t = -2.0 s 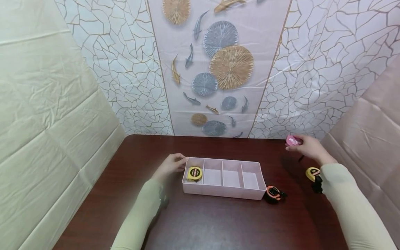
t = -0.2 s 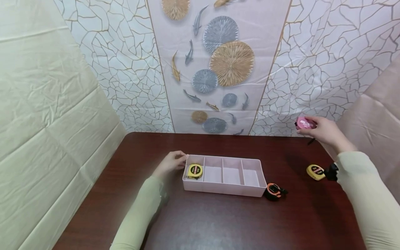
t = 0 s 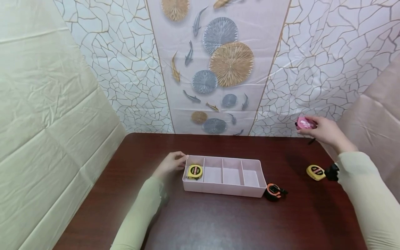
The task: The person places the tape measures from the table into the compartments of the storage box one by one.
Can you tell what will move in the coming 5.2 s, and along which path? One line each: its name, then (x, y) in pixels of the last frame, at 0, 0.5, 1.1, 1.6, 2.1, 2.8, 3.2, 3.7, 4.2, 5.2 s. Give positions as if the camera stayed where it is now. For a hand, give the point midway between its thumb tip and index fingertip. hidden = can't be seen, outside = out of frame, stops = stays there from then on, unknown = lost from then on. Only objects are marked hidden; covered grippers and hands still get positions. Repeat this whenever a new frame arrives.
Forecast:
pink tape measure: (305, 124) (300, 123) (288, 121) (279, 118) (271, 113) (261, 110) (257, 110) (253, 108) (246, 110) (230, 111)
right hand: (304, 123) (298, 123) (285, 121) (276, 118) (268, 114) (260, 110) (255, 111) (252, 109) (246, 111) (230, 112)

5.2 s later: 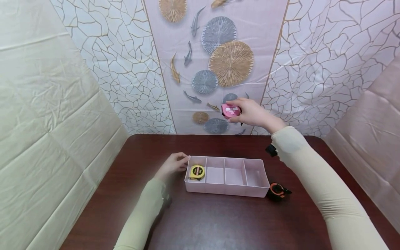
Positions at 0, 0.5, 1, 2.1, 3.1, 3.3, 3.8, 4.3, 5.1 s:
pink tape measure: (231, 111) (225, 108) (218, 109) (208, 120) (206, 136) (207, 138) (208, 144) (208, 149) (209, 153)
right hand: (231, 111) (225, 108) (218, 110) (207, 123) (205, 139) (206, 140) (207, 145) (208, 151) (209, 155)

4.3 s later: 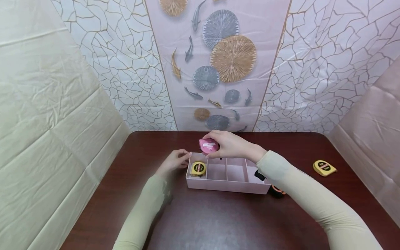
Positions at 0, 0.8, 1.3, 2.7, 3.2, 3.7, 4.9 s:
pink tape measure: (209, 146) (210, 151) (212, 152) (216, 159) (216, 161) (216, 164) (216, 164)
right hand: (209, 148) (210, 153) (211, 154) (215, 159) (214, 162) stops

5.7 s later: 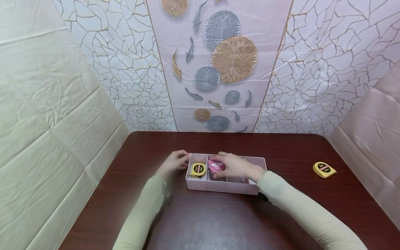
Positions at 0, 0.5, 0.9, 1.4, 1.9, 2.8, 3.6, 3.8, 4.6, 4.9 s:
pink tape measure: (217, 166) (217, 166) (217, 166) (217, 166) (217, 166) (216, 174) stops
right hand: (215, 167) (215, 167) (216, 167) (215, 166) (215, 166) (216, 166) (218, 164) (218, 163) (224, 155) (229, 148)

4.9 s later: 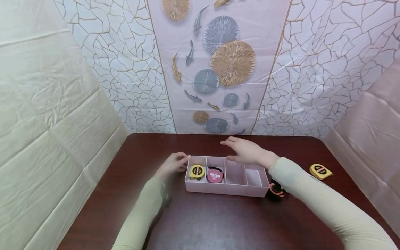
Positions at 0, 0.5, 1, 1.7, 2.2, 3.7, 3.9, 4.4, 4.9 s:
right hand: (227, 150) (233, 136) (244, 125) (260, 122) (267, 119) (283, 123) (283, 124) (287, 130) (290, 136)

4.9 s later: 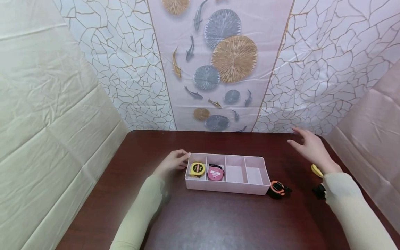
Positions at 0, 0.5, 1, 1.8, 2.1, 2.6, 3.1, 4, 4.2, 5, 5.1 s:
right hand: (292, 134) (297, 140) (300, 146) (302, 154) (302, 155) unknown

